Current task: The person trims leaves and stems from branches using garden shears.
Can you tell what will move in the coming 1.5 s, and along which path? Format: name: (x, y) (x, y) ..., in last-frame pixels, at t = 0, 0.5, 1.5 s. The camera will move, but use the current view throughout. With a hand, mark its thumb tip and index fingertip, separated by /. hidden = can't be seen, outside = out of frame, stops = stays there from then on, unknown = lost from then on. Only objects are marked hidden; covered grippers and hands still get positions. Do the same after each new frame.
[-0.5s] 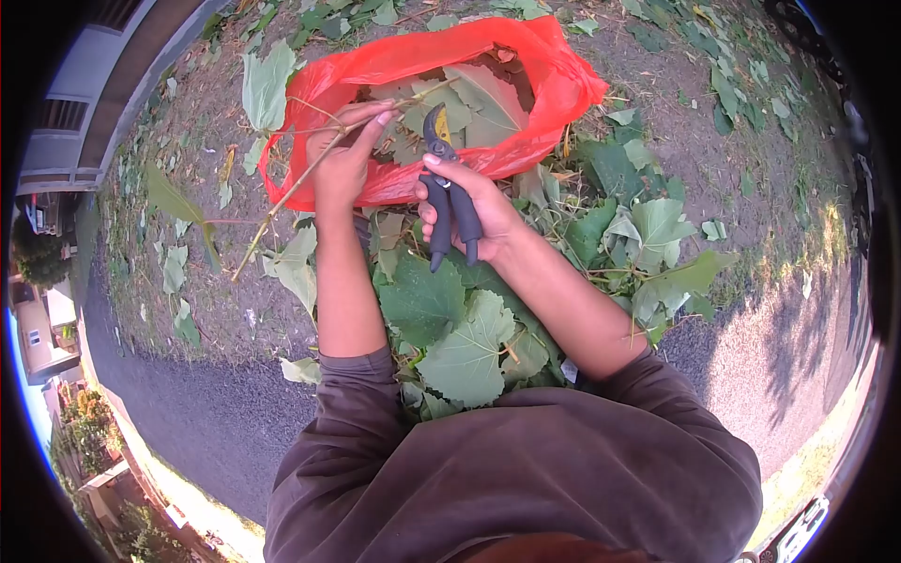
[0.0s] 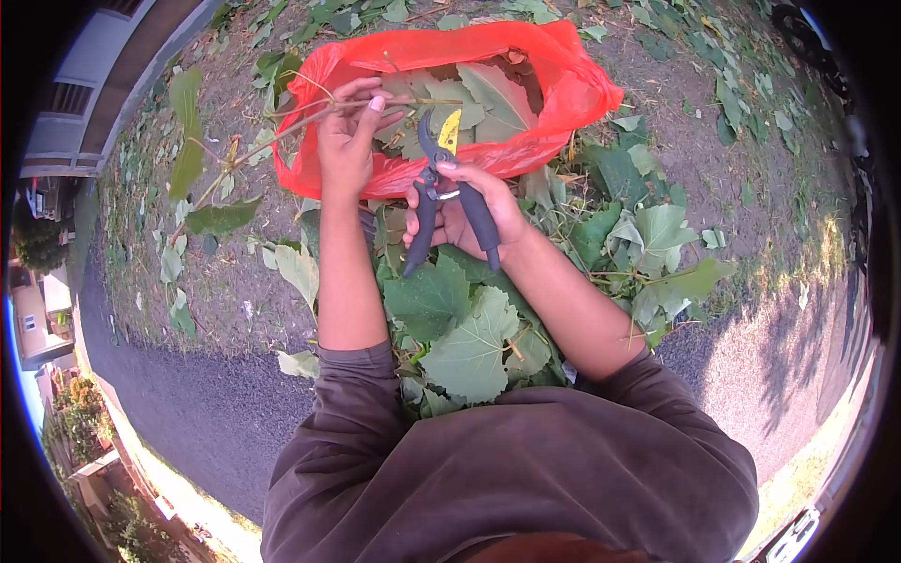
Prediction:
garden shears with dark handles and yellow blade: (445, 186) (454, 180) (478, 169)
left hand: (379, 102)/(378, 83) (415, 116)/(420, 94) (402, 109)/(403, 81)
right hand: (447, 160)/(418, 197) (468, 178)/(436, 197) (474, 149)/(463, 179)

